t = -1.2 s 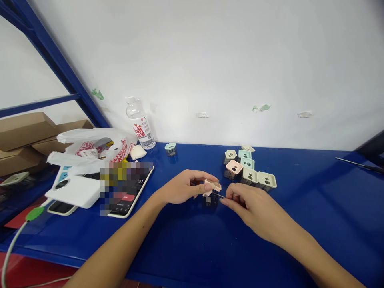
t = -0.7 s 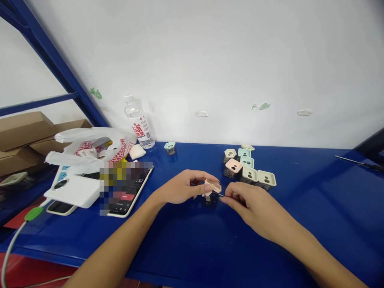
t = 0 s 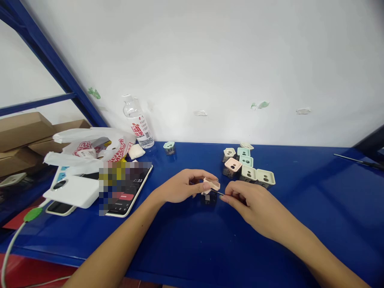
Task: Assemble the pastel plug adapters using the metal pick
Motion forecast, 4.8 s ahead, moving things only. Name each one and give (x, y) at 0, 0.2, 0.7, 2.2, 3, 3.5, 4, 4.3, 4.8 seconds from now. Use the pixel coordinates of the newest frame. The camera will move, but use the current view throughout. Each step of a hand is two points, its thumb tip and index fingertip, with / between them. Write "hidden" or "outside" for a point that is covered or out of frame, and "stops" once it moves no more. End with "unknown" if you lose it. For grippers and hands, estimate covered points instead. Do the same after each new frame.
left hand: (213, 185)/(218, 182) (213, 184)/(218, 182) (212, 180)/(219, 179) (213, 180)/(221, 177) (211, 177)/(217, 177) (213, 183)/(219, 180) (213, 185)/(217, 178) (213, 185)/(217, 178) (212, 180)/(217, 178)
right hand: (225, 196)/(231, 204) (225, 196)/(232, 204) (223, 195)/(225, 205) (221, 193)/(219, 206) (223, 192)/(224, 203) (222, 195)/(231, 205) (224, 191)/(230, 203) (226, 189)/(230, 200) (225, 193)/(226, 202)

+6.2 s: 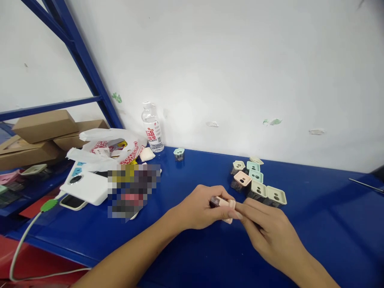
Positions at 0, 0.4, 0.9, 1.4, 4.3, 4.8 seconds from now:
thin metal pick: hidden hidden (240, 202) (250, 202) (247, 189) (162, 167)
pink square adapter top: (227, 210) (224, 193) (228, 203) (237, 206) (221, 209) (221, 209)
white charging cable: (14, 261) (14, 261) (14, 261) (14, 261) hidden outside
left hand: (237, 212)/(230, 205) (226, 191)/(220, 186) (229, 198)/(231, 196) (217, 194)/(207, 203) unknown
right hand: (240, 209)/(226, 209) (240, 199)/(232, 198) (231, 205)/(230, 209) (236, 199)/(245, 218) (225, 193)/(235, 207) (160, 172)/(160, 176)

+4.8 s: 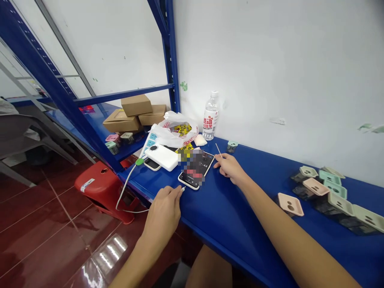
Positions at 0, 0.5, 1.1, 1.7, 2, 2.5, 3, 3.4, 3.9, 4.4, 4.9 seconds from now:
thin metal pick: (219, 151) (214, 151) (213, 150) (213, 149) (213, 150) (242, 175) (281, 197) (299, 188) (290, 226) (291, 213) (299, 216)
pink square adapter top: (290, 205) (290, 205) (290, 205) (290, 205) (290, 205) (299, 198) (308, 192) (315, 186) (323, 186) stops
mint hexagonal adapter top: (232, 144) (232, 144) (232, 144) (232, 144) (232, 144) (232, 144) (244, 151) (268, 180) (289, 207) (288, 193) (278, 188)
smoky hexagonal adapter base: (231, 150) (231, 150) (231, 150) (231, 150) (231, 150) (231, 150) (248, 164) (267, 181) (305, 214) (299, 208) (291, 204)
white charging cable: (125, 211) (135, 214) (133, 207) (130, 210) (132, 208) (137, 209) stops
left hand: (180, 191)/(184, 191) (183, 187)/(184, 190) (186, 189)/(185, 189) (183, 190)/(187, 191) (185, 188)/(189, 193) (220, 169)/(216, 163) (248, 157)/(245, 147) (278, 190)/(274, 178) (310, 226)/(292, 197) (312, 196)/(297, 190) (286, 200)/(301, 184)
right hand: (217, 155)/(215, 159) (212, 154)/(208, 155) (212, 154)/(208, 152) (212, 154)/(209, 158) (211, 153)/(208, 158) (249, 177)/(253, 171) (293, 195)/(288, 184) (311, 189)/(313, 174) (291, 219)/(287, 204) (284, 210)/(282, 199) (294, 218)/(292, 183)

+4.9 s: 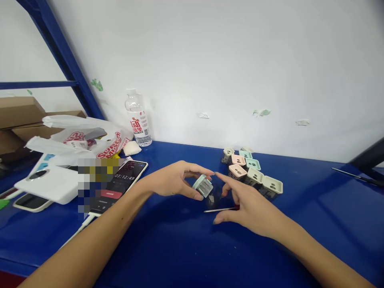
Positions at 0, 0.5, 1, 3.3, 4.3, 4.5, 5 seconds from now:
thin metal pick: (221, 210) (225, 185) (225, 186) hidden (226, 195) (227, 190) (227, 191)
mint hexagonal adapter top: (203, 186) (204, 176) (205, 177) (207, 179) (213, 182) stops
left hand: (202, 199)/(216, 175) (210, 189)/(219, 170) (209, 190)/(220, 171) (210, 195)/(216, 175) (217, 200)/(219, 177) (217, 196)/(217, 176) (216, 197)/(216, 177)
right hand: (215, 215)/(216, 175) (230, 187)/(236, 202) (231, 188)/(243, 207) unknown

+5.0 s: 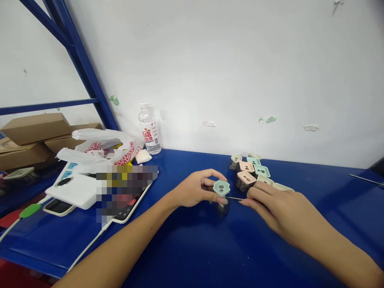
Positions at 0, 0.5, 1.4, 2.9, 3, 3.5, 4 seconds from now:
mint hexagonal adapter top: (221, 188) (221, 187) (221, 182) (236, 201) (238, 206) (231, 188) (239, 195)
left hand: (226, 204)/(225, 184) (227, 201)/(225, 183) (226, 192)/(225, 177) (241, 210)/(244, 195) (242, 211)/(247, 196) (231, 184)/(230, 186) (222, 182)/(214, 191)
right hand: (246, 200)/(255, 206) (247, 197)/(249, 201) (248, 197)/(250, 199) (247, 203)/(245, 214) (247, 204)/(245, 218) (240, 194)/(234, 187) (238, 191)/(248, 210)

